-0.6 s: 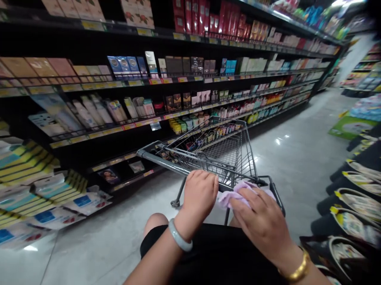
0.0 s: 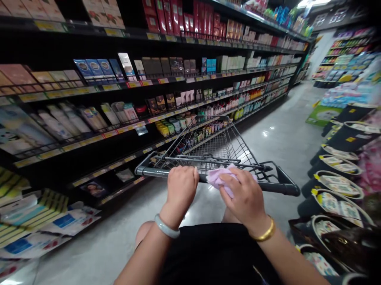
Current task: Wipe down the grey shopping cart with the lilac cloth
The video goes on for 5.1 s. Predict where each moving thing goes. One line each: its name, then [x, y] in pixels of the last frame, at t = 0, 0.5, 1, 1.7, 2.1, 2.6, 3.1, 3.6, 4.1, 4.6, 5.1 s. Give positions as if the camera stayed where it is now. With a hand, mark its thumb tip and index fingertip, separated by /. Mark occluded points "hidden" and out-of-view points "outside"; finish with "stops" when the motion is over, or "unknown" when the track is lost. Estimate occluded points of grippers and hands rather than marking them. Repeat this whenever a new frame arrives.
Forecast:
grey wire shopping cart: [211, 152] [218, 160] [205, 161] [193, 171] [191, 171] [190, 171] [191, 168] [187, 170] [188, 169] [189, 167] [190, 166]
lilac cloth: [224, 178] [275, 180] [232, 195] [241, 198] [211, 214] [211, 214] [182, 213] [158, 219] [169, 233] [243, 202] [238, 199]
left hand: [198, 170]/[194, 179] [221, 191]/[214, 201] [211, 204]/[208, 214] [181, 220]/[175, 233] [182, 218]/[176, 231] [173, 223]/[164, 238] [169, 222]/[164, 234] [153, 228]/[154, 236] [153, 221]/[155, 232] [151, 222]/[157, 227] [151, 228]/[156, 233]
right hand: [225, 186]/[222, 178] [270, 183]/[276, 179] [233, 202]/[232, 196] [235, 207]/[239, 204] [211, 224]/[210, 224] [210, 226]/[206, 225] [186, 224]/[181, 213] [154, 241]/[148, 232] [166, 262]/[159, 268] [231, 218]/[239, 221] [233, 212]/[235, 209]

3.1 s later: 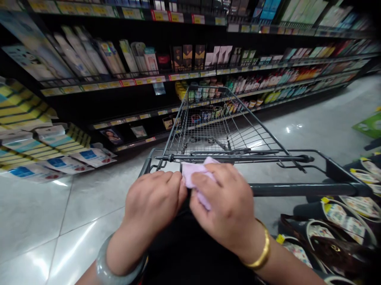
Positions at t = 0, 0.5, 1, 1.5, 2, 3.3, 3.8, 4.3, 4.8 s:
grey wire shopping cart: [218, 133] [214, 133] [215, 132] [216, 132] [216, 131] [211, 136] [213, 135] [207, 132] [201, 132]
lilac cloth: [199, 177] [172, 175] [180, 192] [271, 187] [266, 183] [267, 212] [262, 162] [206, 164] [197, 171]
left hand: [182, 181]/[174, 190] [164, 182]/[163, 189] [165, 175]/[166, 186] [163, 176]/[167, 183] [162, 182]/[166, 187] [153, 215]/[161, 217] [154, 210]/[161, 214] [154, 208]/[161, 213] [145, 205]/[153, 210]
right hand: [202, 189]/[199, 177] [166, 195]/[160, 184] [173, 215]/[166, 219] [248, 198]/[263, 205] [253, 194]/[262, 192] [256, 206]/[263, 212] [249, 166]/[256, 161] [198, 179]/[192, 175] [193, 181]/[191, 182]

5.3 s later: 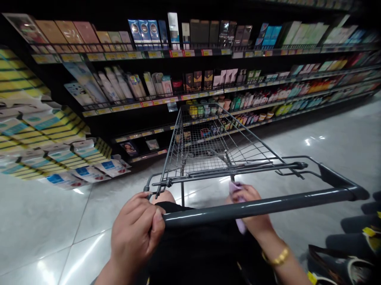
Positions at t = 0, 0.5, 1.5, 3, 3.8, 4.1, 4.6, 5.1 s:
grey wire shopping cart: [206, 146] [206, 146] [196, 147] [213, 149] [220, 145] [218, 144] [213, 143] [204, 149]
lilac cloth: [237, 198] [250, 198] [251, 203] [265, 197] [245, 190] [256, 187] [251, 175] [239, 185]
left hand: [158, 213]/[164, 219] [159, 212]/[164, 218] [178, 221]/[182, 226] [233, 195]/[228, 203] [215, 164]/[216, 163] [207, 158]/[200, 161] [217, 167]/[209, 170] [221, 175]/[213, 177]
right hand: [235, 202]/[233, 198] [245, 215]/[240, 210] [251, 199]/[249, 196] [263, 202]/[264, 201] [243, 196]/[240, 187] [256, 194]/[257, 191] [237, 183]/[234, 180] [232, 190]/[228, 190]

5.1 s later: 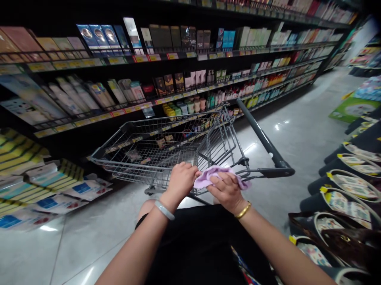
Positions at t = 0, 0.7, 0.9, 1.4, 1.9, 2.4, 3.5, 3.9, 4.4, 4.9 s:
grey wire shopping cart: [182, 150] [171, 155] [169, 155] [164, 159] [163, 160] [162, 160] [162, 161] [161, 162] [160, 163] [157, 163]
lilac cloth: [217, 177] [212, 160] [207, 172] [217, 158] [206, 141] [201, 149] [198, 133] [198, 149] [199, 144] [216, 168]
left hand: [201, 172]/[195, 175] [191, 173]/[183, 177] [191, 174]/[183, 178] [209, 166]/[200, 173] [210, 167]/[199, 176] [209, 167]/[200, 177] [204, 169]/[198, 177] stops
right hand: [212, 183]/[208, 184] [207, 170]/[204, 167] [203, 167]/[200, 165] [210, 146]/[211, 145] [206, 142]/[206, 142] [206, 146]/[205, 145] [198, 134]/[197, 131] [200, 150]/[199, 146] [201, 148]/[202, 146] [215, 169]/[213, 172]

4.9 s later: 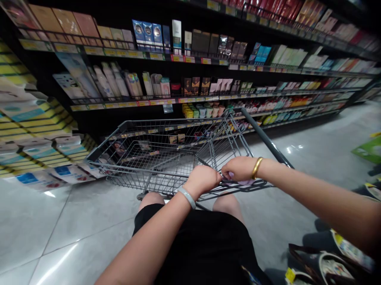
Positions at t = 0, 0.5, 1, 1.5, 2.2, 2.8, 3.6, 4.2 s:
grey wire shopping cart: [176, 158] [182, 155] [181, 155] [178, 154] [180, 157] [173, 155] [181, 150] [187, 149]
lilac cloth: [233, 177] [222, 175] [219, 185] [235, 174] [206, 165] [201, 161] [212, 171] [207, 168]
left hand: [219, 175]/[212, 180] [194, 175]/[184, 179] [189, 176]/[180, 180] [193, 174]/[184, 178] [179, 169]/[172, 174] [186, 164]/[178, 168] [219, 156]/[206, 161] [218, 154]/[206, 156]
right hand: [231, 178]/[229, 180] [226, 189]/[219, 186] [224, 193]/[218, 192] [234, 184]/[229, 178] [208, 173]/[203, 166] [197, 170]/[195, 159] [215, 170]/[217, 165] [208, 169]/[209, 165]

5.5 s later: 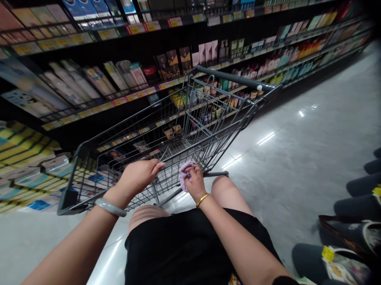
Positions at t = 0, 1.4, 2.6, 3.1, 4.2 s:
grey wire shopping cart: [170, 141] [154, 151] [148, 155] [148, 154] [151, 152]
lilac cloth: [186, 174] [152, 187] [102, 211] [130, 211] [159, 180]
left hand: [165, 163]/[156, 170] [114, 186]/[113, 195] [79, 206]/[95, 199] [94, 206]/[96, 200] [104, 202]/[100, 199]
right hand: [186, 175]/[183, 170] [152, 192]/[147, 190] [103, 220]/[102, 216] [129, 219]/[130, 217] [167, 178]/[161, 179]

